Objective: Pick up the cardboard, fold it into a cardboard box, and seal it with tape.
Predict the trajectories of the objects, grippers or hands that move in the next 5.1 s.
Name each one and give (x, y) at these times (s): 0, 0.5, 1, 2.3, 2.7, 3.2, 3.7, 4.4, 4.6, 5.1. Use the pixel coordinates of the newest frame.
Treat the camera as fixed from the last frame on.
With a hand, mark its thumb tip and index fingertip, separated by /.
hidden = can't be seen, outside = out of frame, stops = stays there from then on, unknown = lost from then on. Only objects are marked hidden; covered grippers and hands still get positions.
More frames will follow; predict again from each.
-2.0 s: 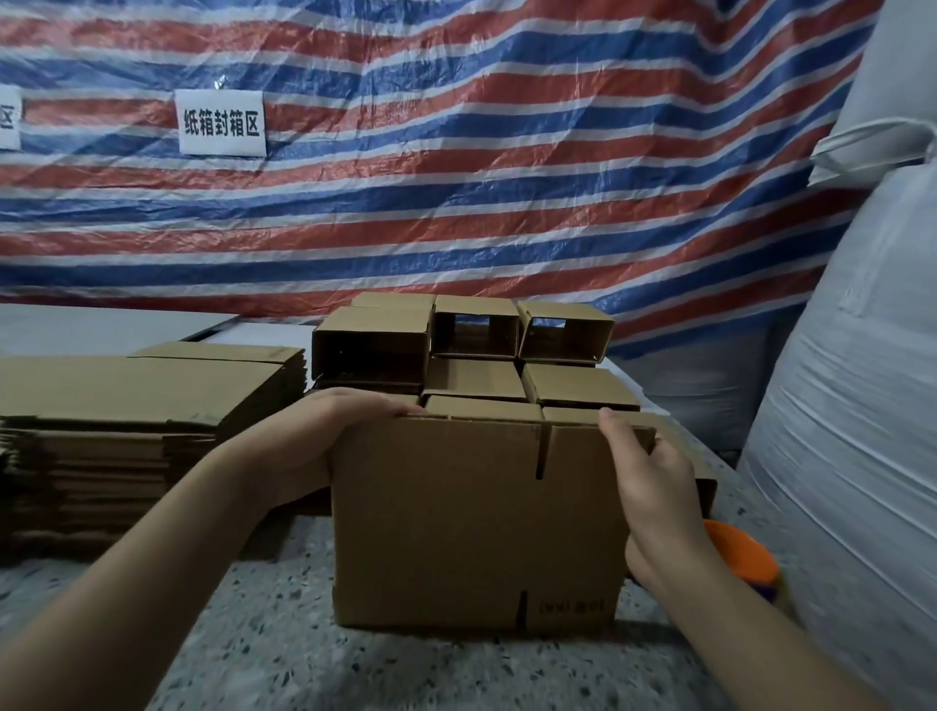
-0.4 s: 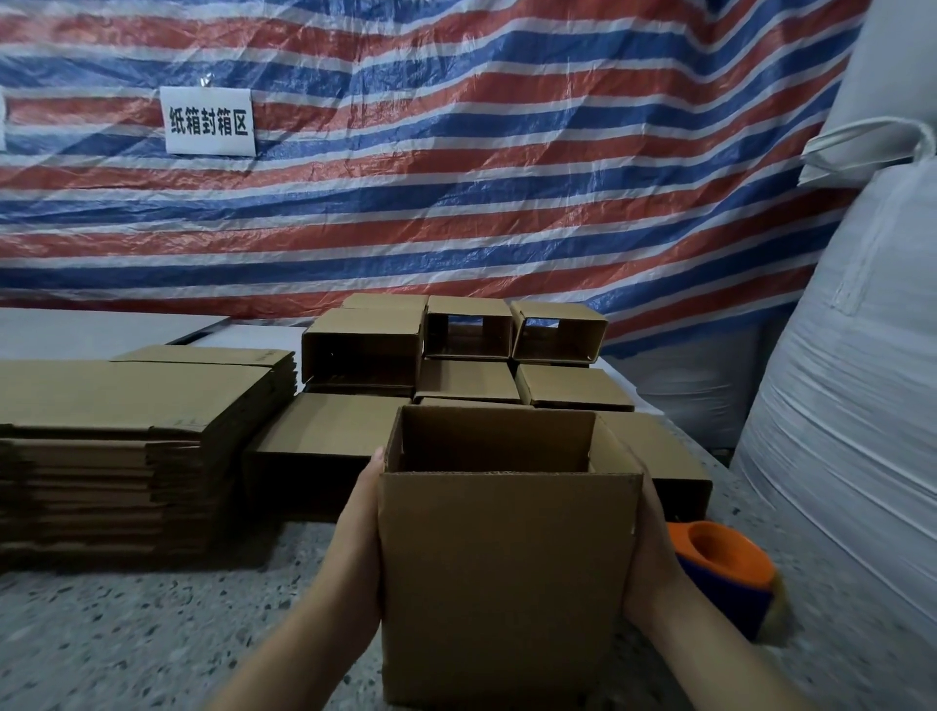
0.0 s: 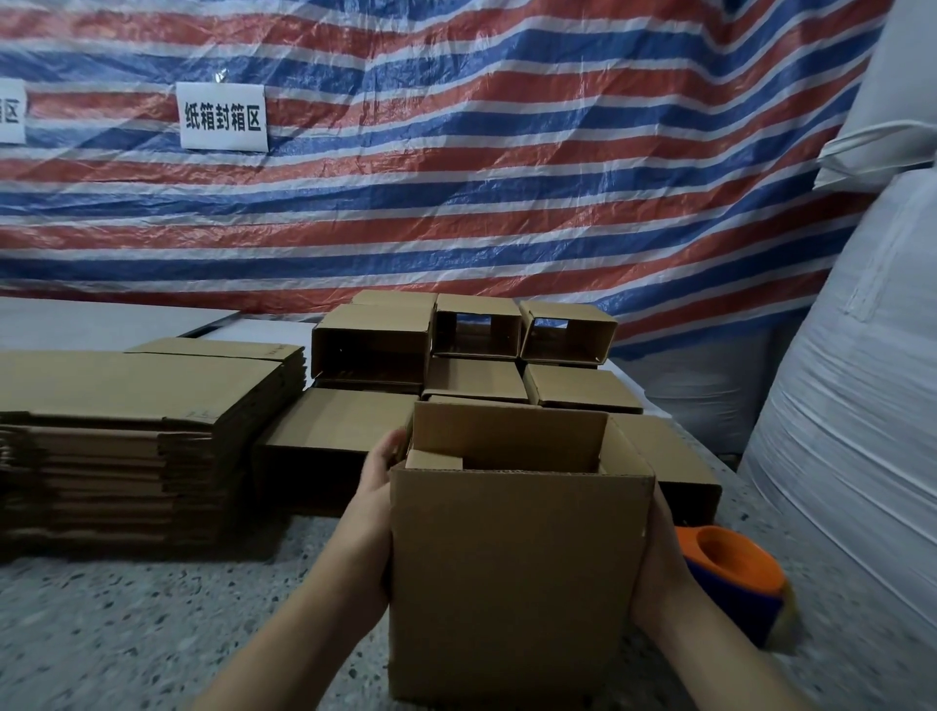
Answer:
brown cardboard box: (515, 557) (512, 558) (513, 561) (515, 567) (514, 577) (515, 583) (513, 576) (513, 565) stops
blue and orange tape dispenser: (733, 581) (733, 581) (733, 581) (733, 581) (733, 581) (710, 579) (690, 537) (572, 399) (566, 399) (562, 406)
left hand: (437, 470)/(413, 428) (429, 467)/(433, 504) unknown
right hand: (606, 482)/(578, 512) (598, 464)/(563, 500) (585, 478)/(573, 493) (598, 482)/(587, 490) (596, 480)/(580, 489) (648, 501)/(697, 533) (663, 526)/(700, 561) (528, 332)/(535, 377) (518, 343)/(530, 373) (521, 342)/(539, 386)

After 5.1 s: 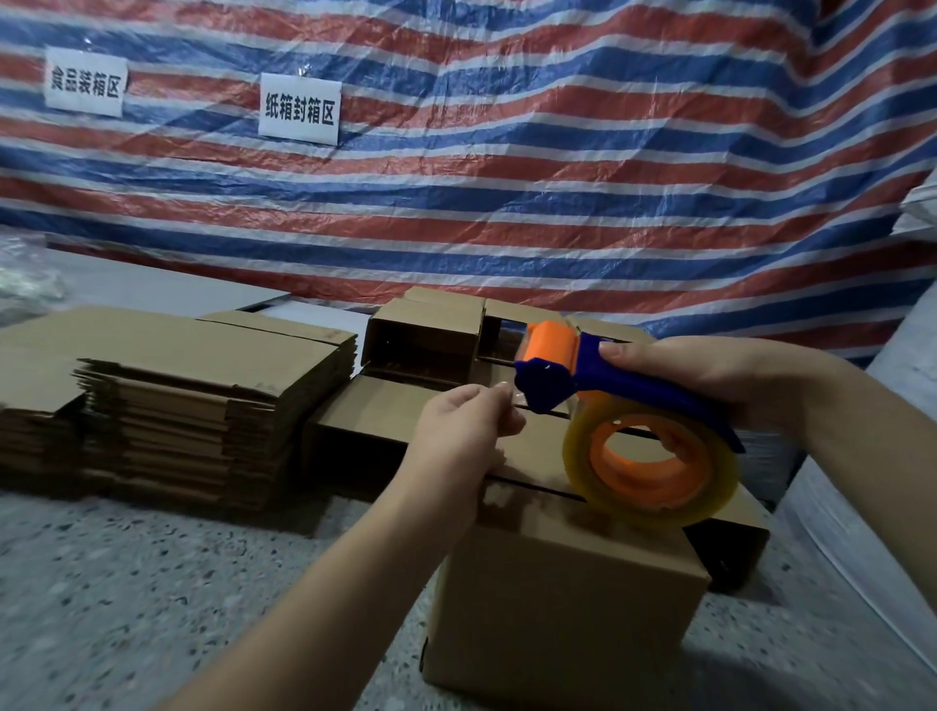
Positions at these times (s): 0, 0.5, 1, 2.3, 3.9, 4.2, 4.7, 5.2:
brown cardboard box: (561, 579) (561, 579) (561, 579) (569, 600) (583, 602) (559, 590) (539, 589) (537, 586)
blue and orange tape dispenser: (632, 425) (668, 449) (640, 454) (638, 455) (863, 520) (843, 532) outside (766, 611)
left hand: (506, 387)/(525, 409) (451, 400)/(460, 427) (436, 450)/(434, 498) (490, 499)/(446, 437) (612, 566)/(575, 460) (681, 587)/(616, 452) (708, 608)/(658, 478) (713, 605)/(688, 501)
right hand: (602, 356)/(603, 403) (589, 392)/(605, 424) (552, 404)/(601, 432) (549, 406)/(588, 430) (724, 471)/(749, 479) (727, 475)/(785, 503) (816, 480)/(877, 524) (697, 579)/(766, 597)

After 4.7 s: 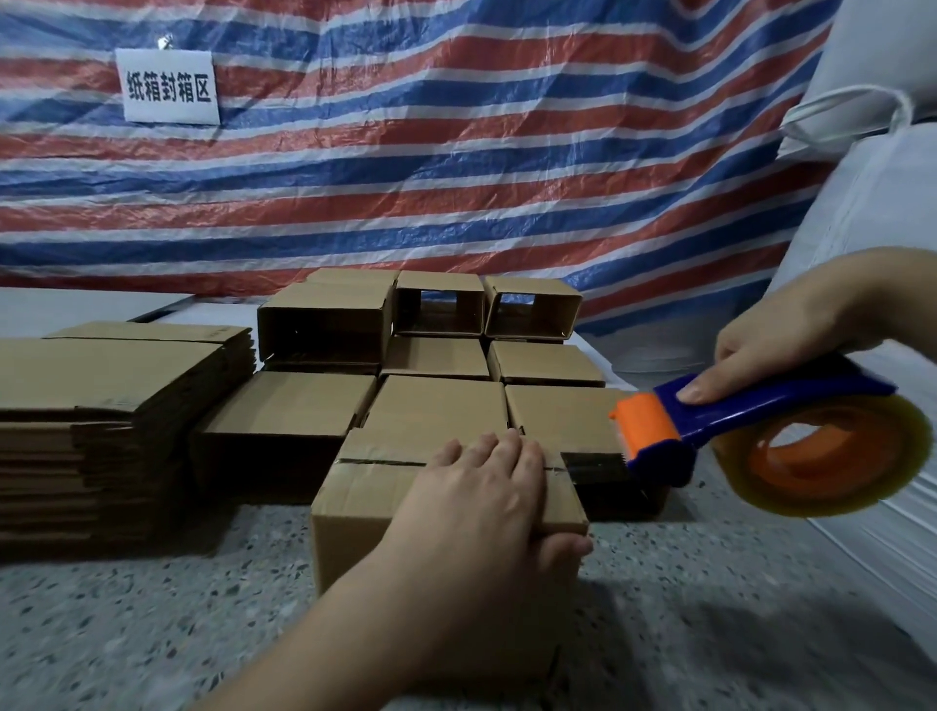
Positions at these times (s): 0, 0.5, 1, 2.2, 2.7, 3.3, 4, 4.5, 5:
brown cardboard box: (444, 557) (442, 554) (440, 553) (438, 569) (432, 594) (434, 521) (445, 286) (433, 309) (411, 296)
blue and orange tape dispenser: (779, 432) (663, 530) (629, 551) (676, 563) stops
left hand: (585, 545)/(546, 426) (588, 541)/(573, 443) (589, 543)/(574, 436) (327, 493)/(344, 445) (352, 475)/(362, 519) (329, 470)/(332, 487) (412, 256)/(406, 277) (411, 281)/(393, 300) (339, 260)/(326, 255)
right hand: (674, 403)/(739, 433) (604, 513)/(667, 516) (623, 469)/(613, 462) (572, 496)/(561, 447) (518, 459)/(527, 505) (546, 468)/(531, 473) (495, 278)/(484, 286) (483, 290)/(465, 304) (473, 254)/(472, 268)

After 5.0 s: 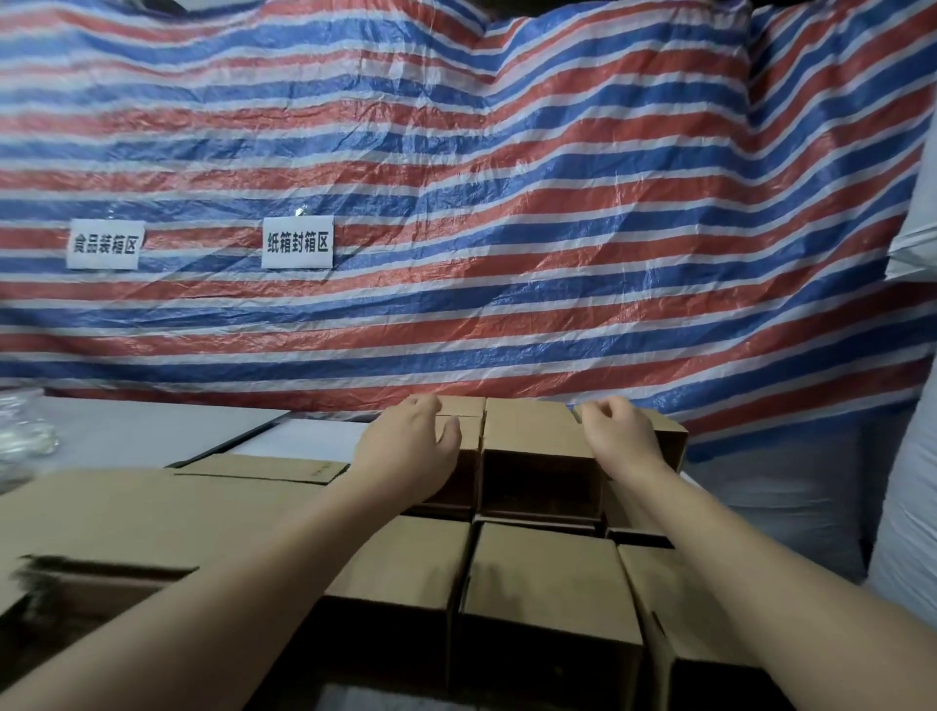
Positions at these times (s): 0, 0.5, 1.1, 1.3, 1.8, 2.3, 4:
brown cardboard box: (539, 462) (548, 481) stops
brown cardboard box: (198, 506) (213, 507) (250, 431) (317, 456) (525, 594) (551, 707) outside
left hand: (455, 411)/(439, 403) (282, 573)/(246, 537) (197, 426)/(215, 415) (202, 308)/(223, 350) (386, 444)/(394, 463) (428, 573)/(434, 592) (469, 591)/(507, 602)
right hand: (584, 400)/(583, 414) (513, 461)/(520, 474) (486, 424)/(482, 450) (531, 350)/(514, 368) (692, 465)/(657, 493) (747, 583)/(683, 640) (773, 613)/(692, 633)

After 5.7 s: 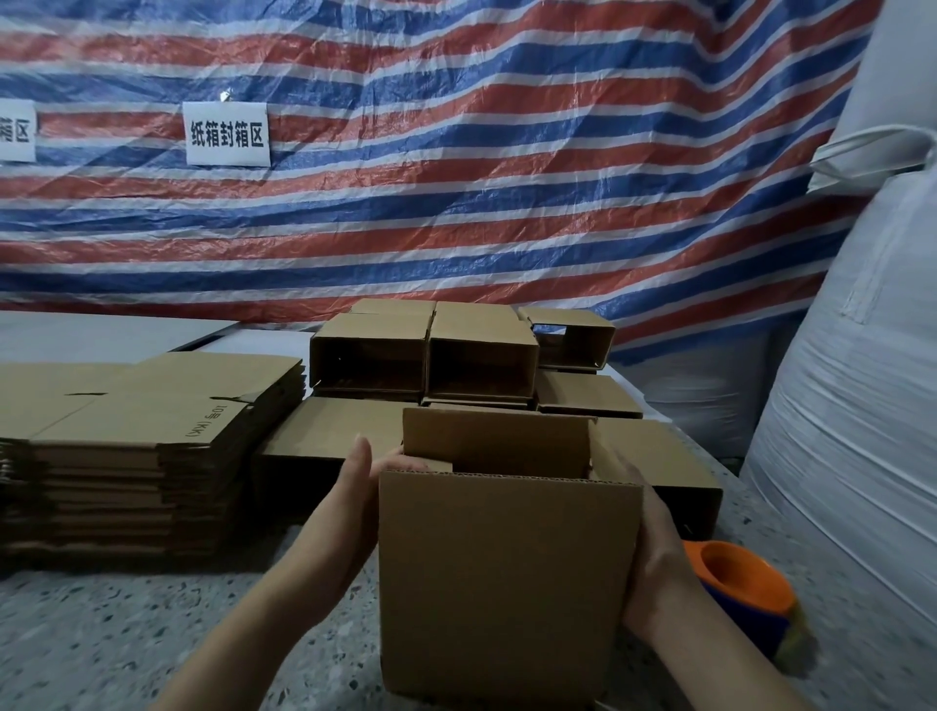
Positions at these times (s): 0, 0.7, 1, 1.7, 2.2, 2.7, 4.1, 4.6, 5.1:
brown cardboard box: (505, 557) (503, 559) (503, 558) (504, 573) (506, 590) (506, 587) (506, 577) stops
blue and orange tape dispenser: (742, 595) (742, 595) (742, 595) (742, 595) (742, 595) (685, 582) (520, 414) stops
left hand: (372, 431)/(441, 486) (417, 469)/(444, 477) (433, 476)/(440, 475) (426, 469)/(438, 480) (535, 520)/(544, 452) (547, 535)/(551, 464) (403, 350)/(436, 390) (417, 357)/(441, 396) (364, 350)/(424, 391)
right hand: (601, 451)/(547, 476) (582, 475)/(558, 491) (605, 444)/(552, 469) (585, 475)/(572, 501) (583, 478)/(564, 493) (647, 583)/(694, 585) (472, 339)/(495, 379) (476, 337)/(496, 381) (479, 331)/(499, 382)

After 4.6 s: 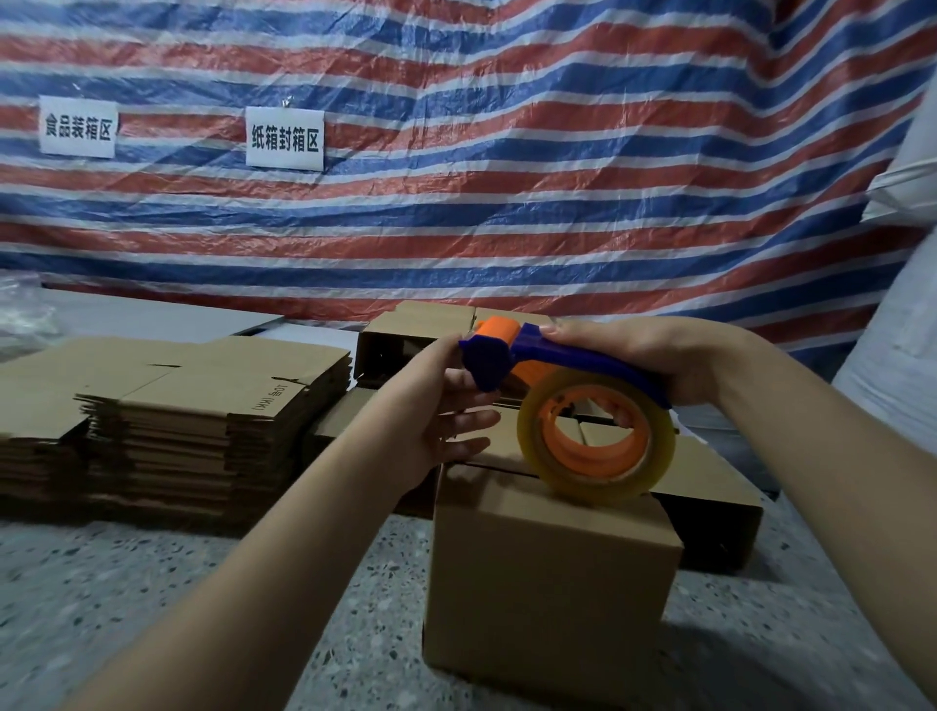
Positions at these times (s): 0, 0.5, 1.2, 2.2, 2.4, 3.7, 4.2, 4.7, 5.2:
brown cardboard box: (550, 564) (550, 564) (550, 564) (550, 564) (550, 564) (552, 568) (557, 578) (548, 571) (531, 566)
blue and orange tape dispenser: (578, 405) (581, 407) (652, 420) (590, 433) (585, 431) (700, 440) (734, 476) (837, 492) (828, 519)
left hand: (476, 347)/(495, 386) (426, 337)/(481, 379) (434, 396)/(452, 412) (429, 468)/(431, 517) (430, 462)/(441, 514) (475, 468)/(463, 421) (632, 540)/(557, 426) (630, 550)/(579, 447) (710, 568)/(657, 462)
right hand: (537, 329)/(548, 376) (540, 324)/(551, 378) (594, 351)/(607, 396) (511, 390)/(550, 404) (505, 389)/(547, 399) (610, 401)/(664, 422) (647, 427)/(685, 450) (735, 446)/(786, 477) (727, 461)/(772, 498)

